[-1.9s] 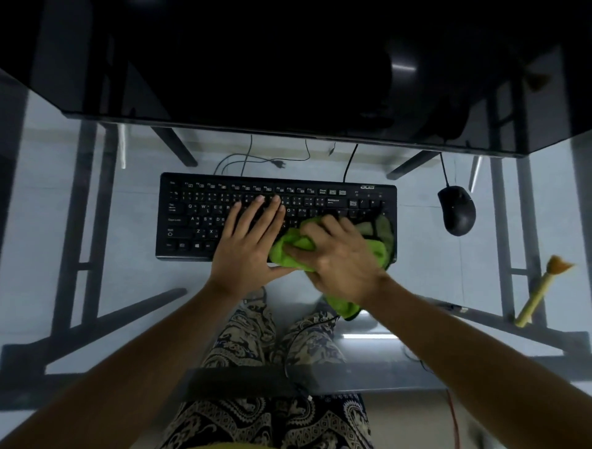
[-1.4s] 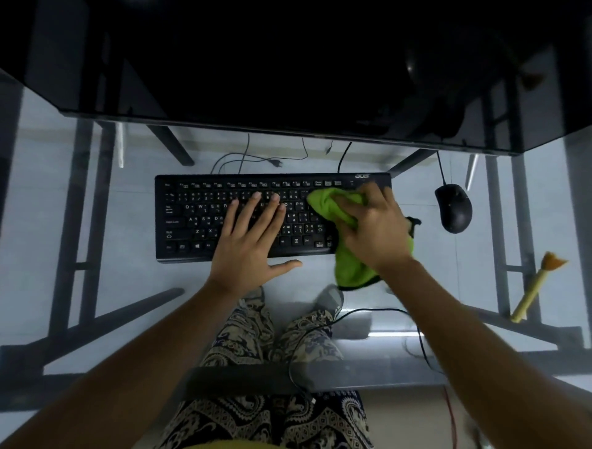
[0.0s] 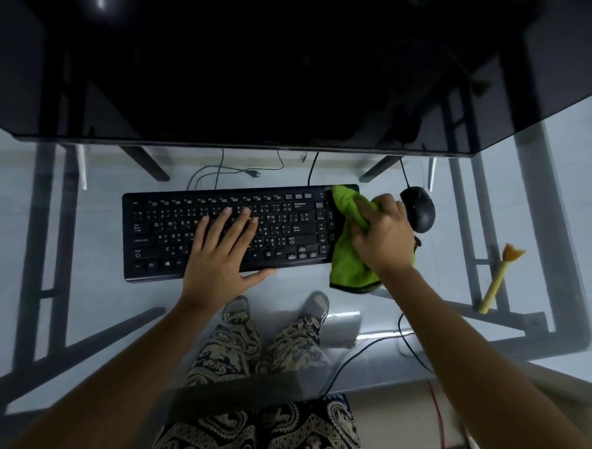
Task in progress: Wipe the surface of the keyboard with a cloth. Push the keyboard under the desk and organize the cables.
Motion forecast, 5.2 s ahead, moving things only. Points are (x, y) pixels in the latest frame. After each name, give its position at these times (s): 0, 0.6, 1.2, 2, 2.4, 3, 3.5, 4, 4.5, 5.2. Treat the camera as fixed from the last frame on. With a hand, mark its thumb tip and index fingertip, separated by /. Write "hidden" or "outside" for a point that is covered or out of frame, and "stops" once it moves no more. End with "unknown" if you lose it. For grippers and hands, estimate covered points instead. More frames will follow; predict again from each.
black keyboard: (243, 231) (242, 233) (244, 227) (259, 220) (253, 218) (258, 219) (250, 216) stops
green cleaning cloth: (359, 243) (355, 226) (353, 251) (338, 234) (227, 240) (243, 238) (325, 220) (480, 220) (508, 264) (492, 262)
left hand: (271, 263)/(248, 218) (272, 265)/(247, 222) (266, 264)/(248, 219) (172, 268)/(120, 222) (166, 262)/(121, 217) (171, 262)/(126, 214) (208, 252)/(173, 203) (521, 200)/(510, 192) (514, 255)/(482, 228) (317, 226)/(296, 184)
right hand: (356, 226)/(357, 205) (360, 205)/(363, 184) (344, 257)/(323, 245) (313, 219)/(318, 198) (205, 234)/(193, 208) (221, 230)/(217, 200) (349, 171)/(338, 180) (543, 203)/(486, 196) (543, 259)/(567, 256) (337, 257)/(368, 197)

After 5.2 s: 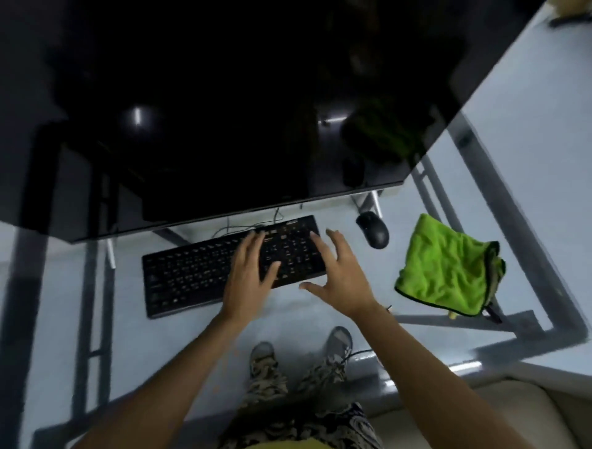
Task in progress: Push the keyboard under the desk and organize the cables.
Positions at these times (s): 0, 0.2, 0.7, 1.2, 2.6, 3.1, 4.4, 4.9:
black keyboard: (234, 265) (236, 264) (241, 241) (241, 222) (232, 226) stops
black computer mouse: (373, 230) (373, 230) (373, 230) (373, 230) (347, 201) stops
black USB cable: (361, 352) (361, 352) (361, 352) (361, 352) (361, 352) (361, 352) (340, 275) (211, 182)
left hand: (278, 259)/(259, 231) (218, 294)/(168, 255) (195, 283)/(162, 254) (193, 252)/(167, 230) (325, 251)/(324, 231) (322, 262)/(327, 242) (322, 205)/(335, 215) (160, 193)/(214, 223)
right hand: (300, 282)/(316, 231) (291, 291)/(318, 238) (300, 262)/(325, 236) (293, 229)/(316, 208) (334, 206)/(357, 200) (358, 247)/(371, 234) (400, 217)/(392, 211) (218, 183)/(213, 182)

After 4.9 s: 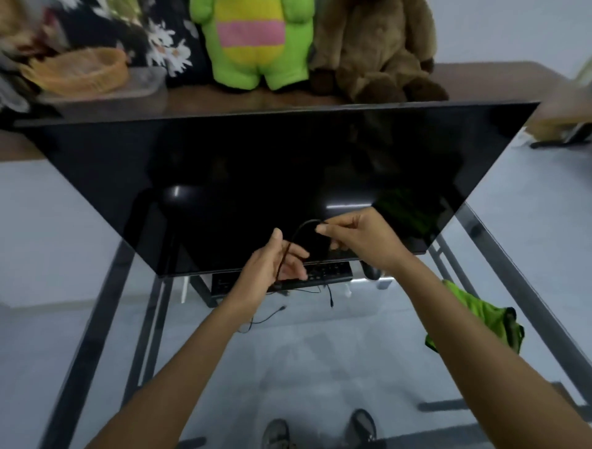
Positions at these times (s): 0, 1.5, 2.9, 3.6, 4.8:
black USB cable: (296, 233) (225, 221) (215, 233) (199, 228) (368, 293)
left hand: (283, 232)/(307, 255) (227, 205)/(236, 214) (222, 214)/(213, 239) (210, 207)/(207, 243) (358, 292)/(357, 292)
right hand: (318, 228)/(313, 228) (234, 246)/(221, 239) (246, 229)/(221, 211) (220, 236)/(223, 217) (374, 298)/(374, 303)

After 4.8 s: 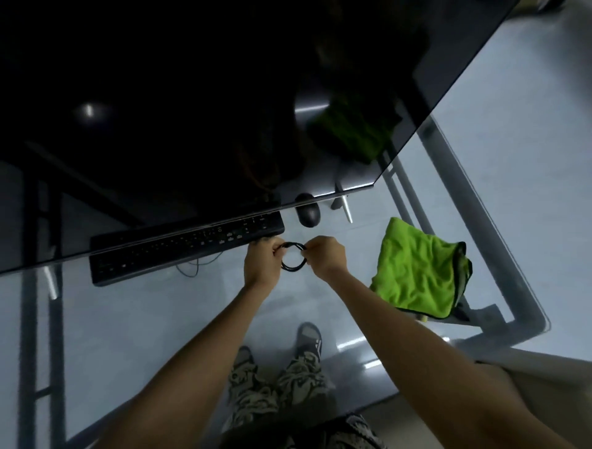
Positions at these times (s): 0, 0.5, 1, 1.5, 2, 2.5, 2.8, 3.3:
green cleaning cloth: (421, 270) (421, 270) (431, 280) (465, 267) (376, 250) (463, 236) hidden outside
black USB cable: (292, 256) (312, 244) (313, 260) (313, 260) (313, 260) (313, 260) (313, 260) hidden
small yellow brush: (423, 318) (423, 318) (423, 318) (423, 318) (412, 283) (548, 221) hidden hidden
left hand: (284, 249)/(285, 248) (299, 237)/(293, 220) (414, 242)/(387, 229) (453, 242)/(456, 240) (360, 218)/(361, 208) (436, 179)/(438, 162) unknown
right hand: (305, 253)/(306, 258) (313, 239)/(321, 232) (509, 266)/(502, 263) (497, 290)/(486, 276) (398, 278)/(418, 277) (514, 220)/(511, 227) outside outside

